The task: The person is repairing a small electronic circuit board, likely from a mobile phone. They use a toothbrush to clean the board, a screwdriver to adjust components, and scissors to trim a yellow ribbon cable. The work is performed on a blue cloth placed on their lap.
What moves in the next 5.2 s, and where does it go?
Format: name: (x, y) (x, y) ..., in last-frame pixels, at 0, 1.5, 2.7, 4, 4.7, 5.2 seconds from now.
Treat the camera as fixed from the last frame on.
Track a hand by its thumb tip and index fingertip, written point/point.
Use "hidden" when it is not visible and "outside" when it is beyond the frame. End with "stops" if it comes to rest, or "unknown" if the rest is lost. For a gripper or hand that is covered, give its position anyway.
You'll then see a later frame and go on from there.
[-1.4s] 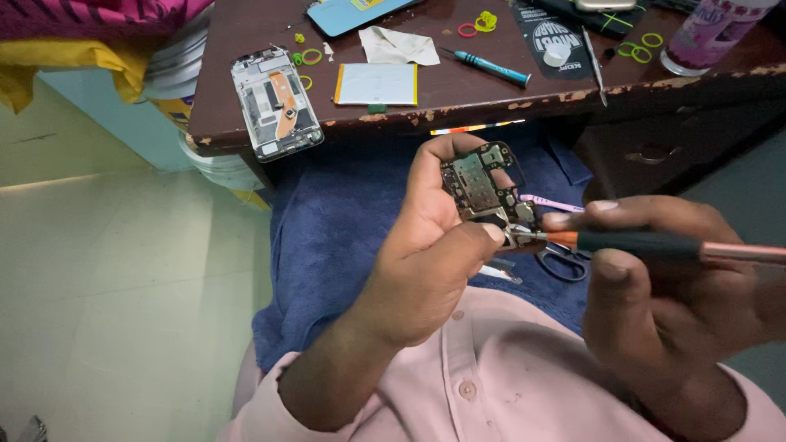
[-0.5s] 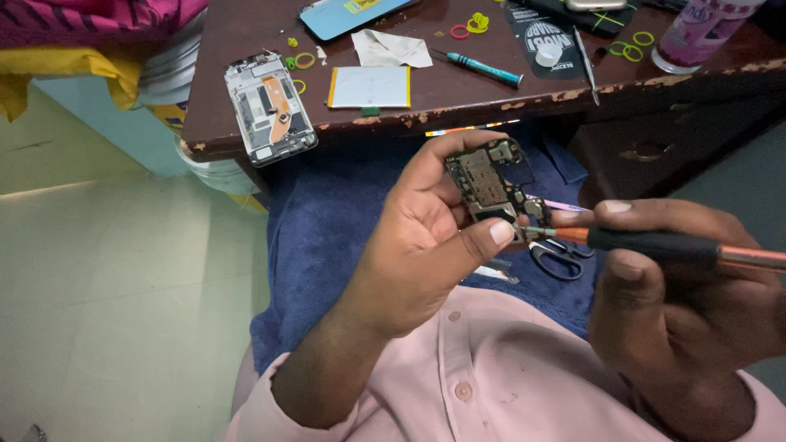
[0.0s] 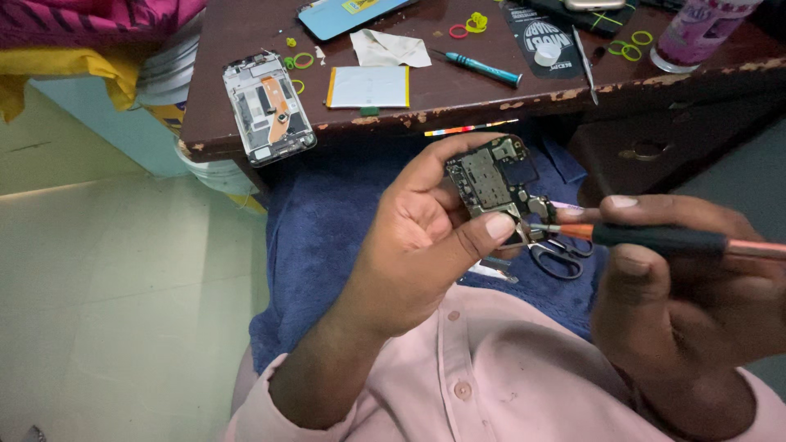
phone circuit board: (495, 187) (493, 206) (495, 204) (498, 219) (515, 232) (516, 238)
orange and black screwdriver: (657, 239) (605, 239) (609, 206) (617, 252) (623, 305) (611, 322)
left hand: (500, 222)/(500, 146) (502, 214)/(480, 209) (493, 211)/(467, 208) (514, 236)/(509, 216) (530, 246)/(519, 231) (525, 252)/(517, 230)
right hand: (634, 231)/(627, 204) (533, 219)/(543, 195) (525, 226)/(544, 179) (531, 234)/(538, 207) (550, 238)/(583, 192) (557, 233)/(590, 212)

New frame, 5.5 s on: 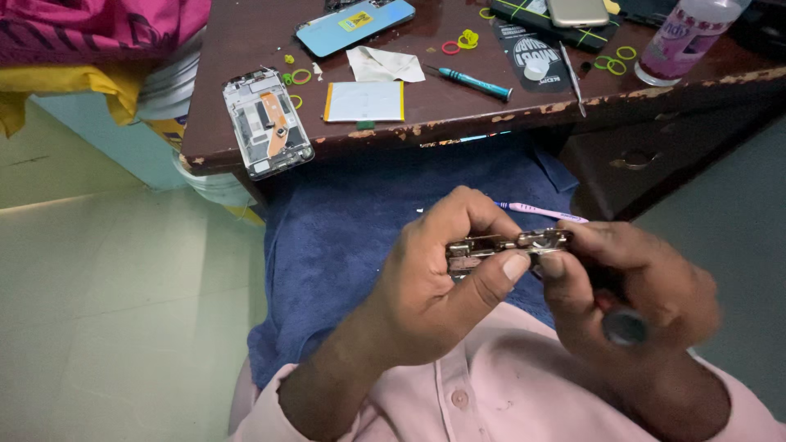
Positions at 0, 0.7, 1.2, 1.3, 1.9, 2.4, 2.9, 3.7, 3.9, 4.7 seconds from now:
phone circuit board: (506, 246) (489, 236) (501, 251) (501, 253) (487, 226) (477, 217) (481, 231) (498, 223) (504, 238) (437, 193)
orange and black screwdriver: (617, 316) (643, 294) (569, 282) (566, 285) (562, 279) (526, 268) (548, 251) (584, 270) (611, 281) (488, 272)
black-handled scissors: hidden (538, 263) hidden hidden hidden hidden hidden hidden hidden (494, 233)
left hand: (516, 263)/(502, 250) (497, 248)/(485, 226) (523, 259)/(500, 245) (522, 260)/(500, 246) (498, 229)/(486, 224) (495, 222)/(474, 206) (514, 228)/(517, 196) (514, 230)/(506, 198) (522, 248)/(495, 238) (447, 198)/(434, 177)
right hand: (551, 248)/(582, 233) (559, 241)/(567, 224) (527, 237)/(551, 228) (527, 239)/(549, 227) (520, 232)/(535, 216) (511, 236)/(506, 205) (510, 226)/(524, 207) (523, 229)/(543, 203) (539, 229)/(556, 209) (496, 259)/(504, 248)

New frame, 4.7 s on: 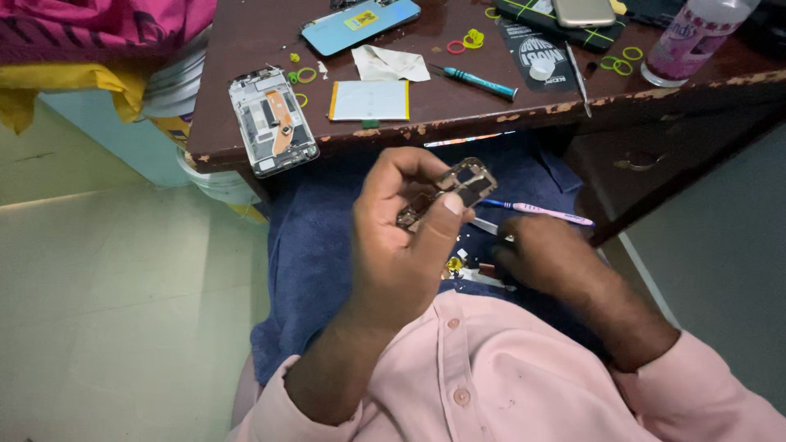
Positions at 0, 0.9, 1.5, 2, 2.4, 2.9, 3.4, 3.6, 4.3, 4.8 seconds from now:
phone circuit board: (450, 192) (429, 177) (413, 171) (402, 171) (404, 169) (406, 169) (403, 166) (411, 149) (406, 147) (396, 154)
black-handled scissors: (501, 233) (530, 226) (528, 189) (538, 181) (538, 179) (534, 179) (525, 195) (510, 211) (512, 181) (507, 182)
left hand: (459, 196)/(446, 175) (439, 178)/(438, 152) (424, 170)/(432, 145) (421, 168)/(424, 143) (420, 167)/(425, 143) (421, 169)/(428, 145) (425, 159)/(432, 136) (409, 156)/(423, 125) (405, 156)/(408, 121) (408, 156)/(407, 130)
right hand: (503, 260)/(510, 249) (545, 251)/(524, 214) (555, 225)/(545, 170) (576, 215)/(560, 160) (578, 212)/(564, 159) (582, 211)/(561, 162) (565, 244)/(547, 194) (543, 260)/(519, 210) (529, 237)/(524, 174) (535, 233)/(526, 173)

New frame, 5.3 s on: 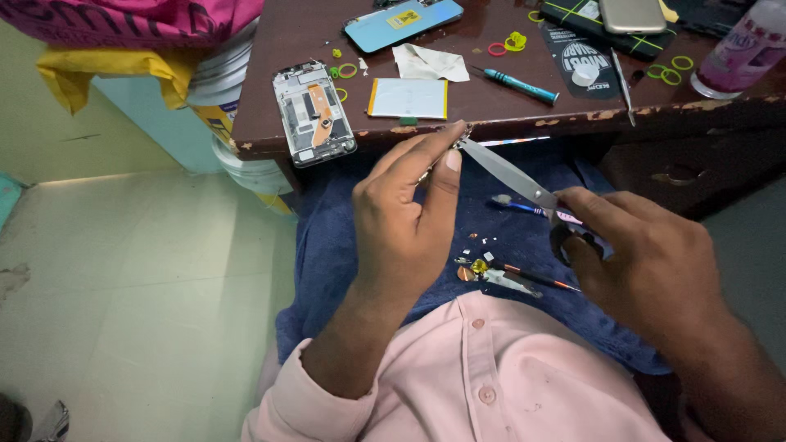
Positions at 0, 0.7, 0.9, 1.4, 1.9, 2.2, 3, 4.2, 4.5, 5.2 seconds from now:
phone circuit board: (442, 156) (461, 164) (462, 161) (450, 147) (440, 143) (442, 143) (436, 145) (432, 156) (432, 156) (439, 159)
black-handled scissors: (539, 194) (532, 231) (536, 229) (535, 196) (534, 186) (532, 184) (530, 188) (516, 205) (517, 201) (514, 209)
left hand: (456, 155)/(461, 126) (452, 153)/(477, 133) (449, 151)/(477, 134) (445, 148)/(458, 124) (446, 147)/(452, 120) (445, 146)/(452, 120) (440, 145)/(449, 125) (443, 145)/(443, 122) stops
right hand: (570, 246)/(565, 201) (561, 291)/(522, 258) (581, 299)/(530, 273) (550, 249)/(548, 184) (546, 228)/(548, 174) (545, 232)/(547, 175) (546, 234)/(545, 178) (546, 253)/(534, 204) (546, 255)/(534, 200) (538, 268)/(533, 214)

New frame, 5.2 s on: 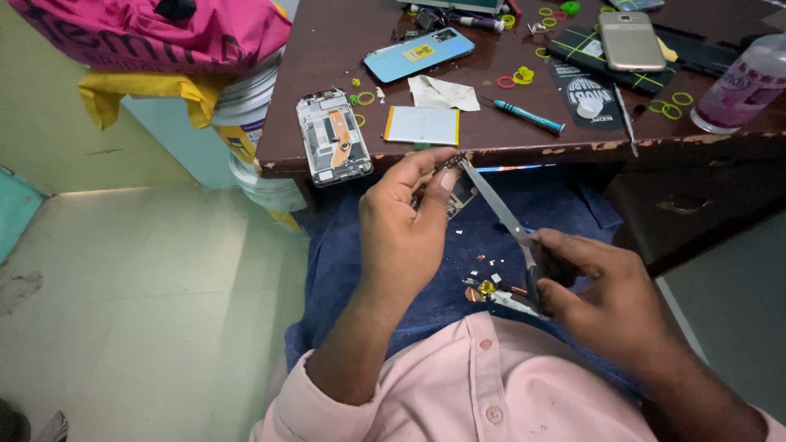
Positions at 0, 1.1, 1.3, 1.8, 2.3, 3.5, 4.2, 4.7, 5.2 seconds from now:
black-handled scissors: (519, 232) (506, 243) (509, 240) (517, 220) (518, 222) (514, 228) (519, 244) (513, 246) (516, 221)
left hand: (452, 170)/(454, 149) (456, 176)/(460, 156) (464, 184)/(464, 157) (468, 193)/(464, 152) (466, 192)/(461, 152) (452, 185)/(453, 156) (468, 184)/(465, 154) (472, 186)/(468, 156) (466, 186)/(458, 159)
right hand: (543, 290)/(538, 237) (528, 300)/(503, 257) (532, 295)/(510, 249) (537, 276)/(534, 220) (536, 278)/(539, 219) (535, 285)/(530, 230) (578, 302)/(514, 283) (564, 313)/(504, 284) (532, 278)/(533, 217)

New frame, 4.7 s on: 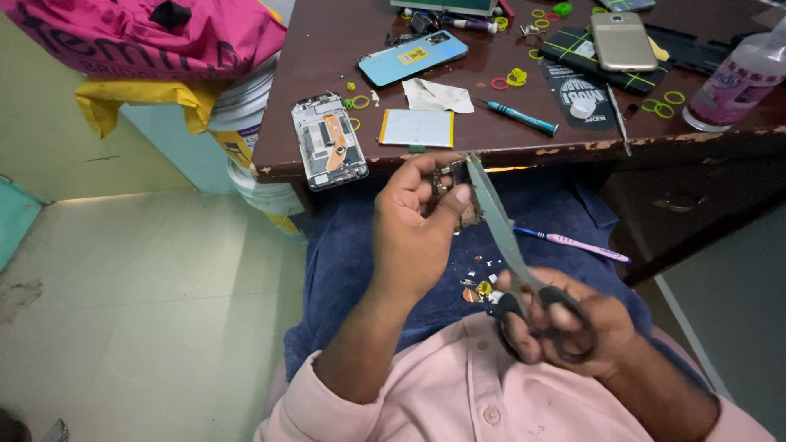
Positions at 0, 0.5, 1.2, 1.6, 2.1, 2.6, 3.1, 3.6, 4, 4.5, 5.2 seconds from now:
phone circuit board: (457, 187) (443, 181) (451, 182) (451, 179) (452, 174) (444, 177) (457, 218) (457, 210) (450, 210) (454, 208) (455, 178)
black-handled scissors: (508, 248) (511, 223) (492, 242) (493, 240) (508, 227) (515, 222) (508, 255) (506, 253) (526, 221) (526, 218) (514, 220)
left hand: (466, 190)/(462, 160) (461, 190)/(452, 163) (458, 186)/(446, 161) (459, 186)/(452, 154) (449, 185)/(449, 157) (449, 183)/(449, 164) (445, 193)/(460, 184) (449, 185)/(457, 173) (440, 191)/(444, 173) (442, 190)/(458, 175) (455, 186)/(457, 153)
right hand: (559, 314)/(500, 286) (527, 279)/(528, 219) (511, 305)/(497, 254) (513, 303)/(499, 252) (525, 281)/(524, 224) (534, 273)/(533, 220) (541, 318)/(505, 269) (541, 317)/(501, 287) (545, 248)/(547, 216) (549, 255)/(544, 212) (535, 271)/(530, 216)

